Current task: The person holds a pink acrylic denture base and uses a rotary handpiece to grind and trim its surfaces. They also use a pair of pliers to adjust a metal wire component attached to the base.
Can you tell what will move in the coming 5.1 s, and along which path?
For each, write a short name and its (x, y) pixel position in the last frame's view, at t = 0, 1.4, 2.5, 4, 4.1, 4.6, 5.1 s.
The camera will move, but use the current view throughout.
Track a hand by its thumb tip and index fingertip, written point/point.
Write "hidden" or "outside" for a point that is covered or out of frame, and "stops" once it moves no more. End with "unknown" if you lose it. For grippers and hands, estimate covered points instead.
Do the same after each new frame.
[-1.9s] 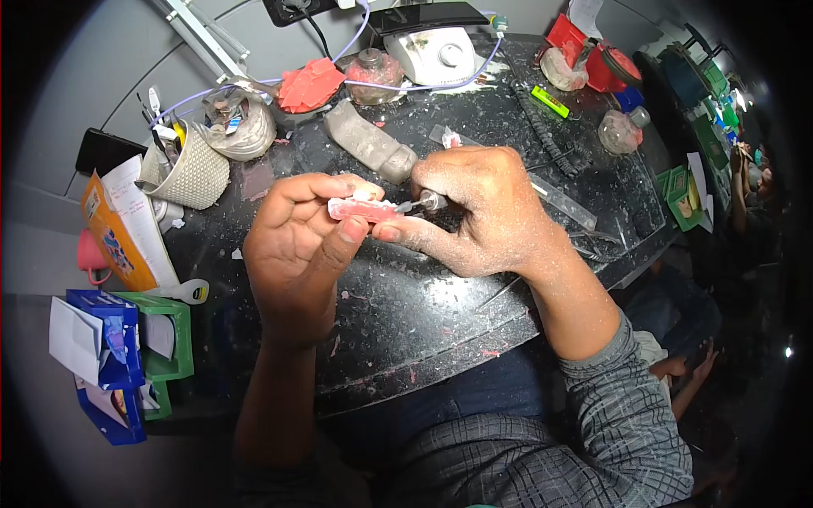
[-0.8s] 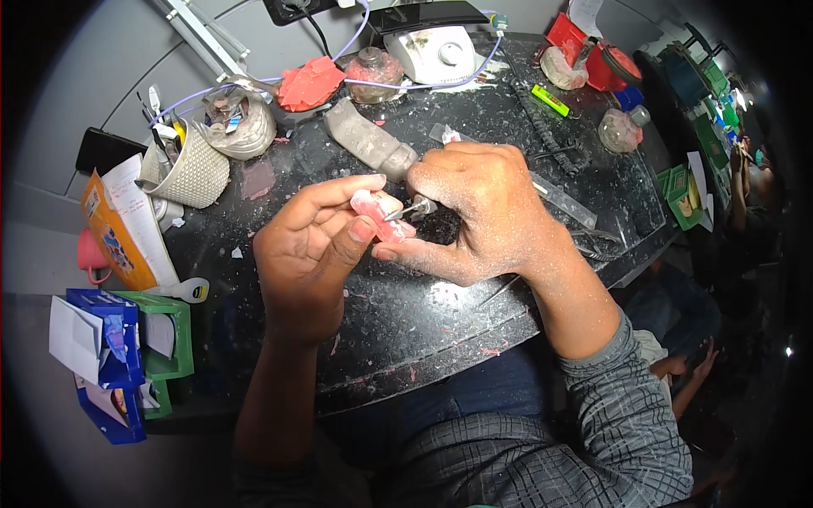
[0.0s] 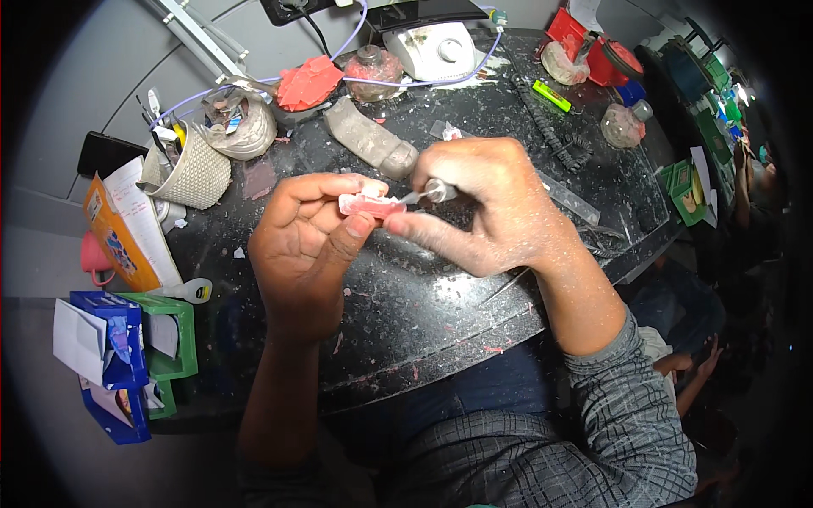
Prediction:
pink acrylic denture base: (372, 206) (376, 214) (366, 209) (312, 169) (311, 172) (296, 168) (321, 185)
rotary handpiece: (441, 190) (467, 192) (444, 208) (401, 210) stops
metal pliers: (589, 232) (589, 232) (589, 232) (564, 205) (562, 201) (418, 144) (411, 188)
left hand: (358, 217)/(351, 182) (376, 240)/(356, 182) (367, 209)/(358, 176) (316, 177)/(321, 131) (331, 181)/(321, 137) (319, 184)/(293, 135) (342, 201)/(323, 147)
right hand: (398, 232)/(436, 204) (400, 209)/(390, 187) (389, 219)/(393, 190) (598, 244)/(590, 214) (601, 231)/(588, 203) (486, 180)/(462, 156) (482, 207)/(452, 186)

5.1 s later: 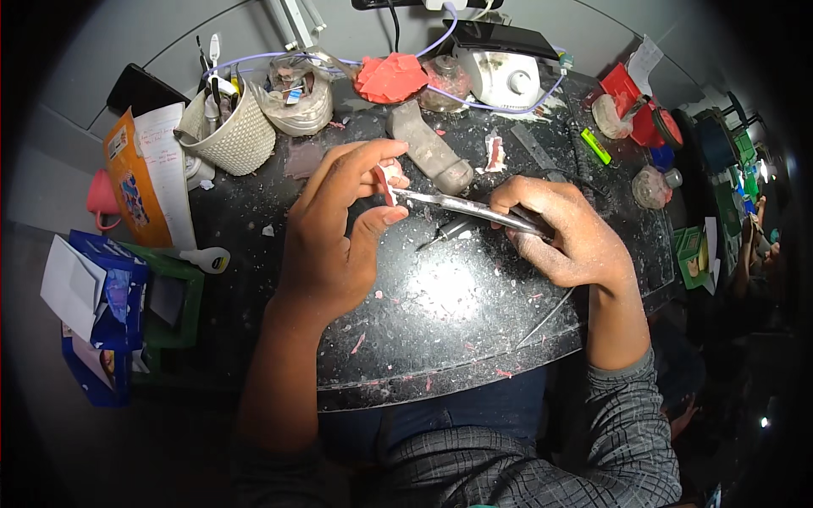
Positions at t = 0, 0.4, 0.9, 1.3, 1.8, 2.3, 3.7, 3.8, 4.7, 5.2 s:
pink acrylic denture base: (385, 183) (385, 186) (388, 179) (382, 181) (382, 182) (374, 178) (366, 189) (390, 175) (439, 227) (438, 225)
rotary handpiece: (457, 226) (457, 226) (457, 226) (457, 226) (457, 226) (457, 226) (468, 200) (481, 182) (489, 220) (484, 226)
metal pliers: (467, 207) (466, 209) (473, 204) (466, 209) (465, 212) (463, 201) (475, 246) stops
left hand: (401, 204)/(396, 145) (396, 205)/(402, 153) (397, 204)/(386, 143) (393, 202)/(389, 146) (388, 204)/(392, 151) (393, 201)/(378, 144) (392, 187)/(374, 171) (391, 185)/(385, 160) (449, 239)/(434, 190) (440, 221)/(437, 190)
right hand: (527, 240)/(505, 215) (521, 238)/(505, 211) (495, 236)/(508, 217) (492, 241)/(496, 216) (490, 240)/(503, 219) (493, 233)/(508, 210) (488, 205)/(478, 182) (494, 193)/(483, 169) (443, 281)/(496, 225) (449, 265)/(486, 223)

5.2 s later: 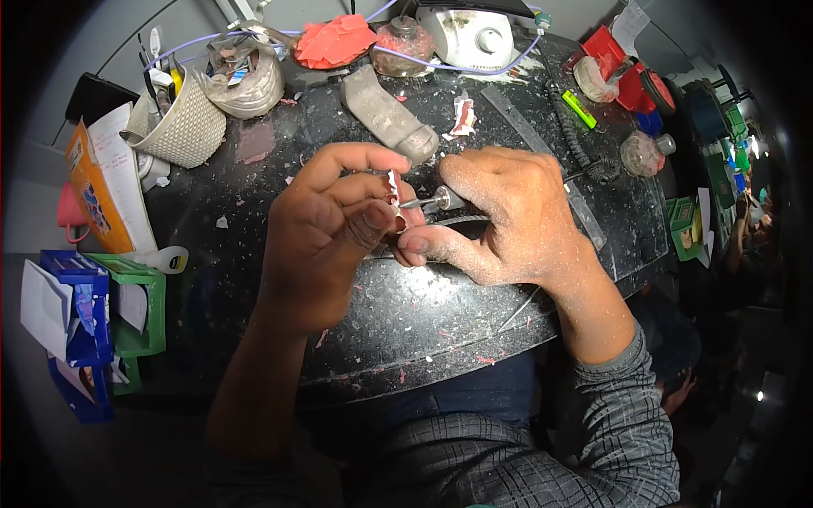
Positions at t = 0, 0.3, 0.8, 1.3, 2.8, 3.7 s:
left hand: (393, 195)/(395, 160) (393, 193)/(397, 161) (392, 193)/(400, 171) (391, 191)/(405, 173) (391, 197)/(389, 163) (389, 188)/(386, 163)

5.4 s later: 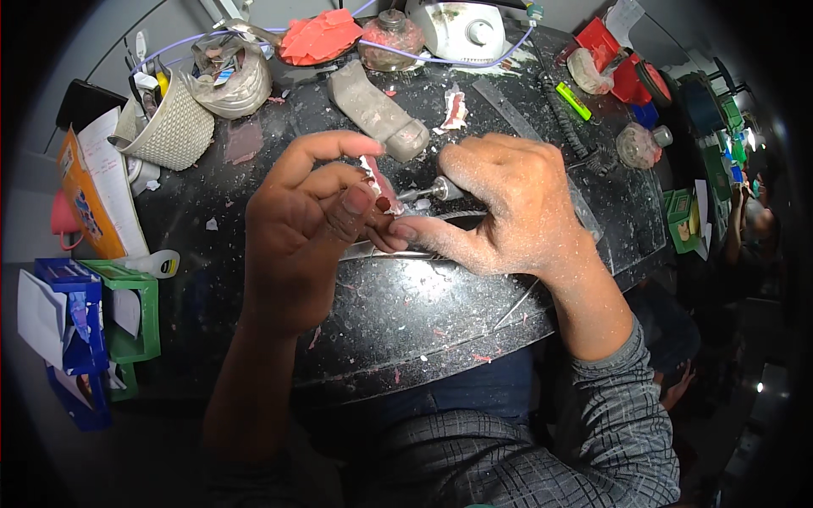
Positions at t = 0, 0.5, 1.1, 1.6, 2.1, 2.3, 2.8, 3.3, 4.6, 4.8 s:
pink acrylic denture base: (380, 185) (376, 182) (375, 181) (376, 183) (397, 204) (396, 202) (392, 201) (392, 200) (388, 186) (390, 183)
rotary handpiece: (447, 189) (443, 195) (441, 187) (436, 201) (442, 185) (442, 181) (435, 188) (436, 189) (438, 175) (434, 179)
left hand: (371, 182)/(372, 150) (365, 182)/(356, 145) (370, 186)/(353, 147) (367, 184)/(359, 150) (382, 201)/(394, 168) (378, 200)/(389, 167) (379, 201)/(388, 167) (379, 198)/(391, 164) (382, 215)/(361, 202) (374, 213)/(364, 204)
right hand: (407, 239)/(450, 174) (400, 237)/(450, 187) (398, 229)/(460, 191) (396, 244)/(449, 196) (406, 254)/(456, 187) (407, 238)/(457, 188) (398, 249)/(455, 193) (398, 249)/(455, 193) (377, 233)/(432, 181) (378, 231)/(433, 185)

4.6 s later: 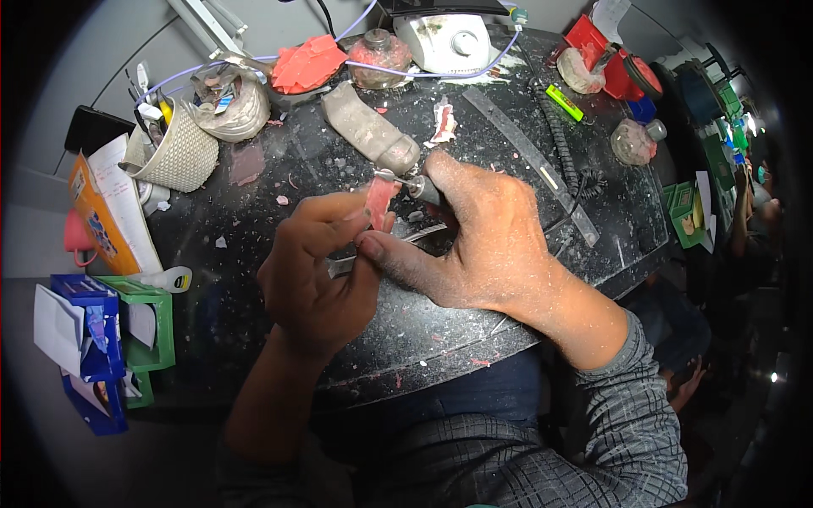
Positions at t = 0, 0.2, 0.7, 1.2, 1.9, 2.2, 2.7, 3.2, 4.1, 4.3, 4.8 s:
pink acrylic denture base: (379, 202) (381, 199) (382, 196) (380, 195) (376, 194) (372, 192) (384, 223) (382, 218) (372, 220) (385, 243) (387, 249)
rotary handpiece: (426, 189) (423, 193) (418, 202) (420, 199) (416, 208) (409, 251) (438, 194) (432, 192) (454, 217) (453, 228) (437, 245)
left hand: (376, 230)/(353, 219) (369, 228)/(356, 220) (368, 225)/(355, 221) (373, 222)/(354, 220) (376, 222)/(353, 228) (375, 221)/(348, 215) (351, 218)/(372, 184) (356, 212)/(368, 177) (351, 219)/(403, 201) (377, 222)/(399, 215) (391, 242)/(391, 234)
right hand: (370, 246)/(421, 195) (372, 244)/(423, 198) (373, 243)/(426, 211) (377, 234)/(436, 215) (375, 240)/(426, 222) (375, 287)/(424, 253) (396, 269)/(437, 192) (396, 257)/(447, 205) (413, 263)/(458, 215) (416, 279)/(461, 225) (408, 289)/(450, 236)

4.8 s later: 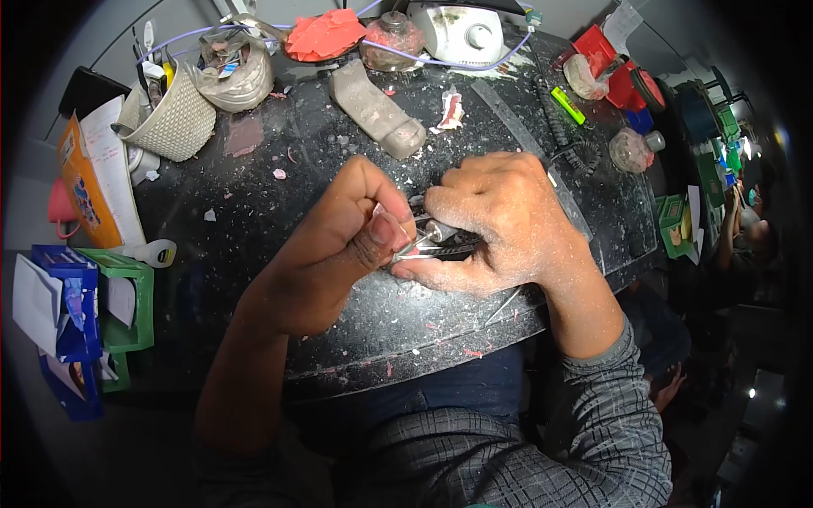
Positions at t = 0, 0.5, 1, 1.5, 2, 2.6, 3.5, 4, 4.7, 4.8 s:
pink acrylic denture base: (393, 229) (395, 228) (385, 235) (394, 233) (406, 247) (398, 243) (388, 243) (388, 231) (390, 214) (395, 220)
rotary handpiece: (440, 230) (444, 230) (432, 227) (446, 222) (440, 217) (445, 223) (437, 221) (437, 227) (460, 222) (444, 211)
left hand: (401, 221)/(395, 215) (403, 213)/(396, 215) (389, 198)/(396, 216) (392, 199)/(403, 214) (395, 214)/(401, 213) (389, 204)/(399, 212) (379, 203)/(384, 203) (375, 191)/(379, 197) (372, 179)/(411, 191) (384, 188)/(409, 196)
right hand: (407, 273)/(452, 222) (417, 267)/(459, 223) (412, 273)/(442, 222) (415, 263)/(457, 219) (413, 276)/(462, 223) (414, 272)/(462, 225) (409, 271)/(451, 214) (408, 270)/(451, 219) (408, 254)/(445, 226) (399, 261)/(444, 217)

